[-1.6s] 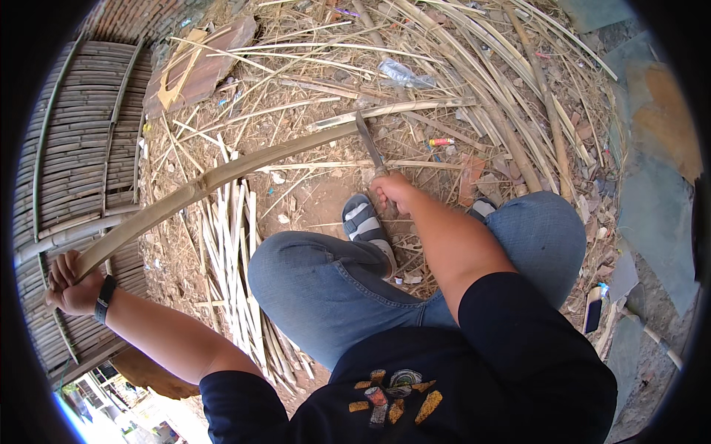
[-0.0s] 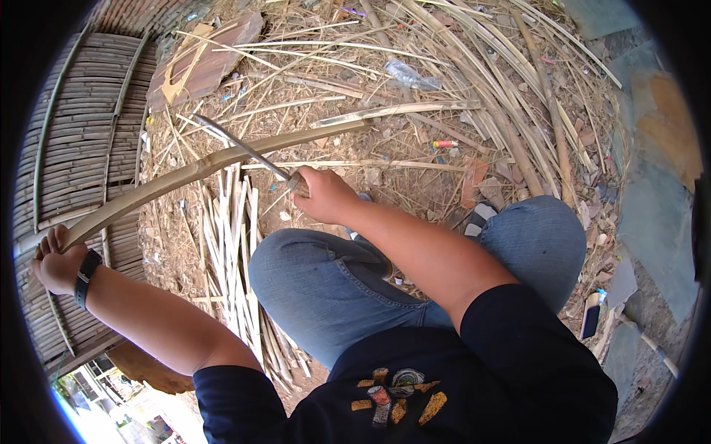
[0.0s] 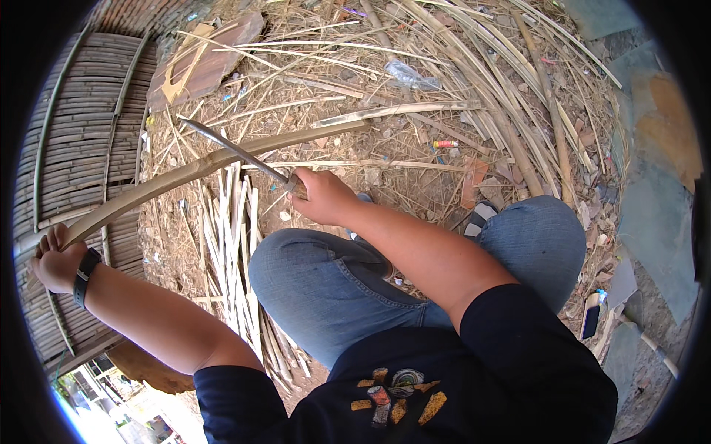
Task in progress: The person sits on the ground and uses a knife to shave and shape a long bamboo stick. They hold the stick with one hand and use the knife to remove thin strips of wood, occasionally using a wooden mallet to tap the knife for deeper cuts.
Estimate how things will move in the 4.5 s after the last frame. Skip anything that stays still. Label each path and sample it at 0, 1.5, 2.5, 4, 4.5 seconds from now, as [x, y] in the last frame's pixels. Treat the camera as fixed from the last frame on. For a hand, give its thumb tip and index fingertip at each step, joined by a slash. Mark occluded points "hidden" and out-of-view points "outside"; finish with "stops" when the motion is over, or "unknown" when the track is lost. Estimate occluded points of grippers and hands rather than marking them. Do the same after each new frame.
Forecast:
long split bamboo slat: [201, 166] [208, 156] [208, 153] [153, 186] [158, 190]
long knife with wooden handle: [247, 157] [314, 123] [291, 128] [282, 131] [266, 149]
right hand: [299, 199]/[306, 185] [338, 162]/[349, 143] [307, 170]/[315, 165] [315, 197]/[326, 186] [302, 212]/[308, 198]

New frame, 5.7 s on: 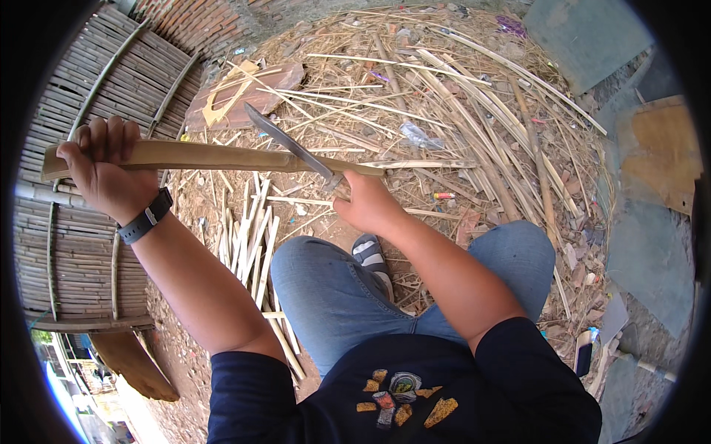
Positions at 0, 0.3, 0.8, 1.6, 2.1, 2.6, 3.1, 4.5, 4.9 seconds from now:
long split bamboo slat: [249, 160] [250, 163] [249, 170] [252, 168] [258, 165] [260, 158] [268, 145] [265, 157] [264, 169]
long knife with wooden handle: [300, 153] [284, 156] [291, 161] [295, 162] [330, 160] [325, 163] [348, 164] [325, 153] [316, 156]
left hand: [62, 147]/[91, 146] [59, 157]/[87, 158] [60, 175]/[86, 173] [63, 163]/[87, 166] [62, 165]/[88, 162] [73, 121]/[88, 125] [84, 90]/[98, 97] [59, 173]/[89, 155] [52, 236]/[78, 194]
right hand: [336, 204]/[348, 192] [336, 204]/[340, 182] [335, 211]/[343, 194] [338, 215]/[343, 197] [355, 205]/[363, 190] [343, 215]/[352, 199] [354, 211]/[363, 202] [356, 201]/[362, 184] [360, 200]/[357, 180]

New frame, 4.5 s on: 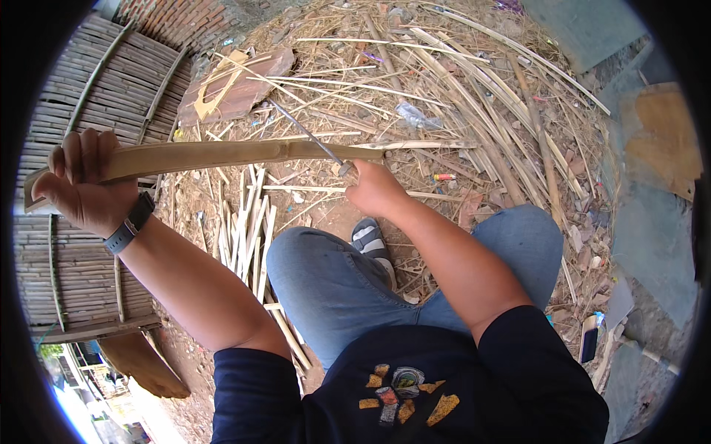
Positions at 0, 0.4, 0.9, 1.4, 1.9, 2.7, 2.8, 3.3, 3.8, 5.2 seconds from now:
long split bamboo slat: [243, 152] [247, 164] [244, 174] [237, 187] [243, 174] [244, 175] [240, 178] [241, 179] [237, 177] [241, 162]
long knife with wooden handle: [314, 140] [304, 145] [306, 150] [272, 167] [234, 165] [314, 155] [312, 158] [359, 163] [343, 162] [335, 156]
left hand: [37, 203]/[66, 176] [42, 262]/[62, 215] [54, 283]/[68, 239] [69, 313]/[75, 269] [53, 258]/[68, 236] [60, 227]/[74, 231] [63, 227]/[76, 231] [62, 220]/[77, 231] [61, 207]/[76, 219] [60, 174]/[68, 177]
right hand: [349, 189]/[355, 170] [353, 188]/[349, 166] [355, 191]/[354, 165] [335, 207]/[327, 177] [297, 213]/[299, 193] [346, 194]/[349, 181] [344, 196]/[347, 183] [379, 199]/[382, 191] [362, 202]/[364, 193] [343, 202]/[352, 194]

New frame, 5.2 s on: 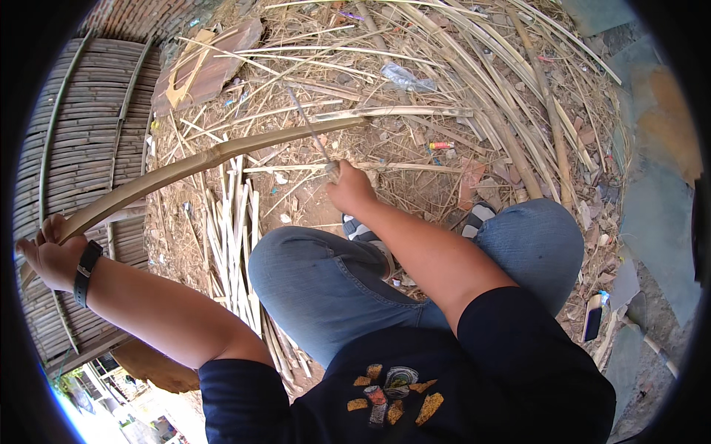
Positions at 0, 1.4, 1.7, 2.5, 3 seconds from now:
long split bamboo slat: [207, 159] [202, 158] [200, 146] [201, 153] [203, 159]
long knife with wooden handle: [313, 133] [218, 150] [318, 129] [349, 130] [283, 106]
right hand: [327, 186]/[337, 175] [273, 196]/[276, 180] [336, 176]/[343, 165] [356, 172]/[364, 163] [298, 175]/[307, 159]

